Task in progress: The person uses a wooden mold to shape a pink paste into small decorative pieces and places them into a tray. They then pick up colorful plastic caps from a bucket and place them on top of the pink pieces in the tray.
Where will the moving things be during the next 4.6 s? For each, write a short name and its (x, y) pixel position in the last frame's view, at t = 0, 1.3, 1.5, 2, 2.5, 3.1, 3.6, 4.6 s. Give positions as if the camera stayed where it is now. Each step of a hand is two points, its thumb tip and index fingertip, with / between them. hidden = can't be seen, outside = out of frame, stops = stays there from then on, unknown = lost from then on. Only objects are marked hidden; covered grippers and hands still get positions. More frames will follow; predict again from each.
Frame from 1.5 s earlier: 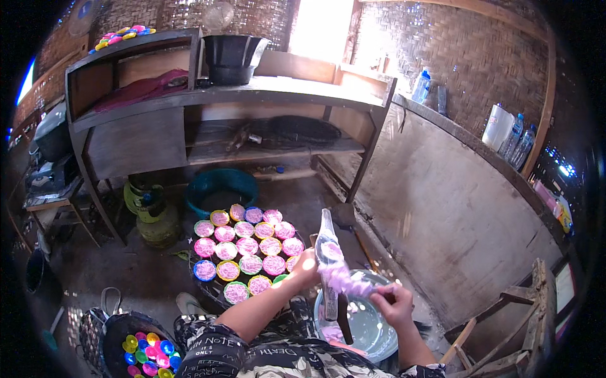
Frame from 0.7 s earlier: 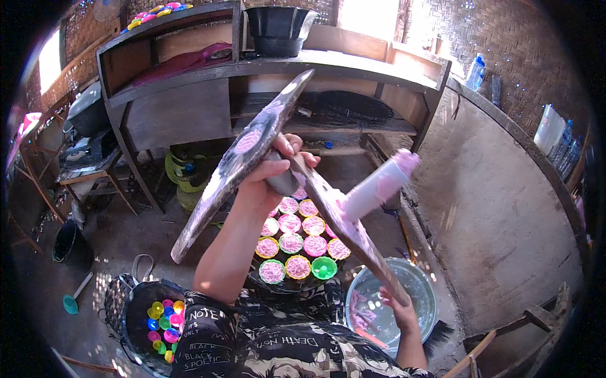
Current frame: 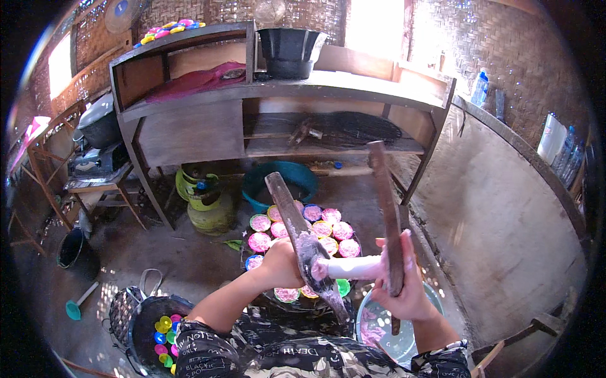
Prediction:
wooden press half with metal barrel: (312, 260) (339, 257) (342, 260) (333, 257) (333, 263) (348, 262) (393, 310) (362, 332)
wooden press half with white plunger: (393, 260) (412, 260) (394, 260) (378, 261) (370, 269) (389, 273) (411, 320) (372, 334)
left hand: (319, 277)/(325, 256) (319, 176)/(351, 171) (307, 189)/(336, 187) (295, 190)/(317, 194) (288, 192)/(308, 201) (287, 178)/(316, 183) (277, 210)/(272, 198) (292, 202)/(289, 188)
right hand: (368, 296)/(398, 232) (435, 276)/(392, 307) (418, 273)/(392, 300) (396, 279)/(389, 295) (388, 293)/(387, 303) (395, 308)/(384, 306) (421, 337)/(392, 340) (385, 349)/(374, 351)

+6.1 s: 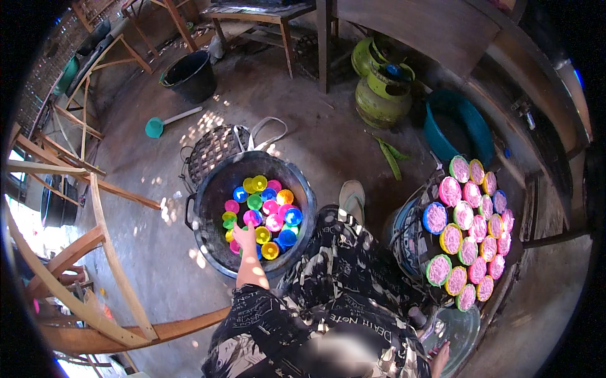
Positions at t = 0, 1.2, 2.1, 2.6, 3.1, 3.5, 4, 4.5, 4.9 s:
wooden press half with metal barrel: (421, 321) (422, 325) (422, 325) (422, 325) (422, 325) (422, 325) (418, 324) (435, 330) (482, 340)
wooden press half with white plunger: hidden hidden (433, 342) (433, 342) (433, 342) (433, 342) (429, 332) (448, 339) (494, 349)
pink plastic cup: hidden (272, 236) (484, 225) (422, 243) stops
stack of colorful plastic cups: hidden (265, 236) (511, 240) (377, 202) (368, 205) (284, 206) (274, 215) (270, 225) (266, 235)
left hand: (251, 222)/(236, 220) (270, 228)/(270, 224) (479, 194)/(486, 186) (347, 178)/(372, 181) (338, 183)/(361, 186) (266, 194)/(280, 195) (284, 213)/(274, 209) (409, 261)/(419, 235) (410, 256)/(416, 236)
right hand: (447, 343)/(444, 341) (448, 347)/(444, 348) (486, 251)/(513, 202) (415, 255)/(428, 225) (412, 256)/(433, 218) (444, 265)/(473, 234) (403, 346)/(404, 341) (423, 358)/(421, 349) (465, 374)/(458, 363)

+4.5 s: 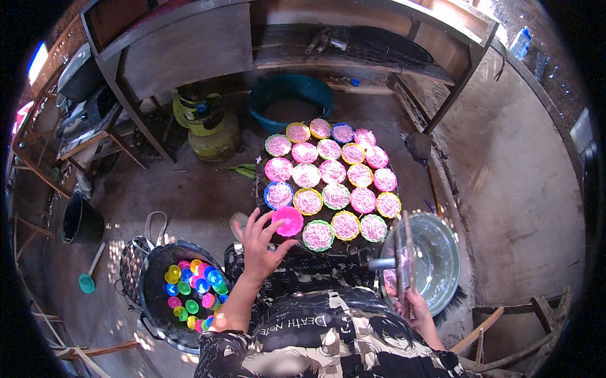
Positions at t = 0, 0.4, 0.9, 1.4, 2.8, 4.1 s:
wooden press half with metal barrel: (397, 263) (443, 235) (413, 211) (308, 211) (305, 193) (388, 238)
wooden press half with white plunger: (411, 261) (459, 233) (440, 209) (320, 202) (319, 188) (439, 235)
left hand: (296, 244)/(283, 222) (293, 241)/(281, 224) (291, 243)/(278, 222) (196, 115)/(249, 81) (280, 166)/(293, 179) (390, 224)/(393, 213)
right hand: (409, 289)/(403, 284) (459, 269)/(443, 267) (462, 250)/(429, 249) (379, 212)/(358, 236) (364, 209)/(367, 231) (397, 224)/(415, 187)

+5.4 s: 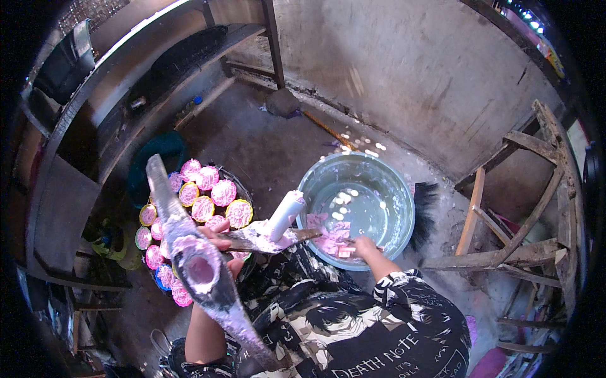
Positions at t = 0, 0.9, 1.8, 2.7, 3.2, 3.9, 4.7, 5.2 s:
wooden press half with metal barrel: (201, 269) (248, 260) (267, 205) (234, 195) (238, 188) (249, 199) (271, 203) (242, 191)
wooden press half with white plunger: (265, 240) (277, 241) (312, 205) (283, 232) (287, 227) (291, 241) (304, 254) (287, 233)
paste-covered spatula: (341, 247) (341, 248) (305, 197) (317, 159) (329, 183) (300, 210) (298, 215) (290, 204)
left hand: (246, 263)/(229, 245) (269, 260)/(256, 235) (278, 219)/(262, 204) (258, 206)/(246, 187) (264, 200)/(251, 187) (258, 205)/(250, 189) (282, 215)/(272, 202) (255, 201)/(247, 187)
right hand: (354, 244)/(355, 242) (350, 251)/(351, 251) (343, 217)/(331, 229) (354, 182)/(351, 166) (351, 201)/(355, 185) (337, 220)/(339, 205) (300, 224)/(288, 216) (325, 216)/(323, 204)

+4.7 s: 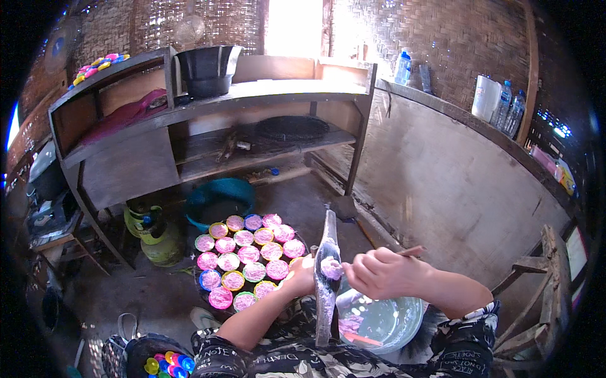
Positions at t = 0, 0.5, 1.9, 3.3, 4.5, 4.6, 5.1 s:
wooden press half with metal barrel: (329, 267) (312, 252) (204, 236) (181, 262) (219, 237) (218, 234) (224, 300)
wooden press half with white plunger: (335, 312) (330, 293) (282, 280) (280, 294) (215, 206) (216, 201) (249, 258)
paste-covered spatula: (365, 266) (352, 267) (339, 295) hidden (235, 313) (235, 313) hidden
left hand: (334, 278)/(329, 268) (319, 262)/(316, 251) (230, 246)/(228, 234) (225, 280)/(217, 265) (226, 240)/(221, 223) (229, 239)/(222, 221) (145, 267)/(158, 171)
right hand: (362, 272)/(360, 263) (370, 281)/(373, 272) (357, 304)/(361, 295) (358, 269)/(307, 303) (226, 272)/(203, 211) (232, 272)/(218, 192) (315, 285)/(284, 310)

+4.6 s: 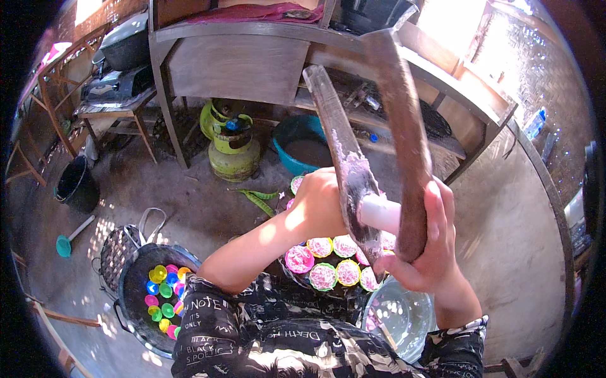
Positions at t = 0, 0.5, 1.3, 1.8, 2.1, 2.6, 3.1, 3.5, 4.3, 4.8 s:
wooden press half with metal barrel: (360, 203) (337, 287) (325, 238) (312, 249) (317, 254) (428, 287) (374, 322) (367, 316) stops
wooden press half with white plunger: (417, 184) (405, 260) (358, 217) (336, 233) (343, 239) (470, 293) (387, 324) (378, 317) hidden hidden
left hand: (369, 216)/(373, 192) (274, 227)/(345, 94) (252, 139)/(290, 126) (232, 155)/(258, 144) (238, 154)/(272, 142) (154, 258)/(161, 252) (188, 306)/(171, 308) (198, 309)/(183, 311) (201, 311)/(179, 304) (207, 311)/(186, 307)
right hand: (384, 272)/(429, 178) (417, 300)/(359, 301) (400, 249)/(361, 261) (382, 276)/(362, 277) (387, 285)/(366, 284) (423, 328)/(418, 288) (389, 342)/(394, 321) (380, 342)/(383, 321) (377, 347)/(384, 320) (379, 349)/(383, 320)

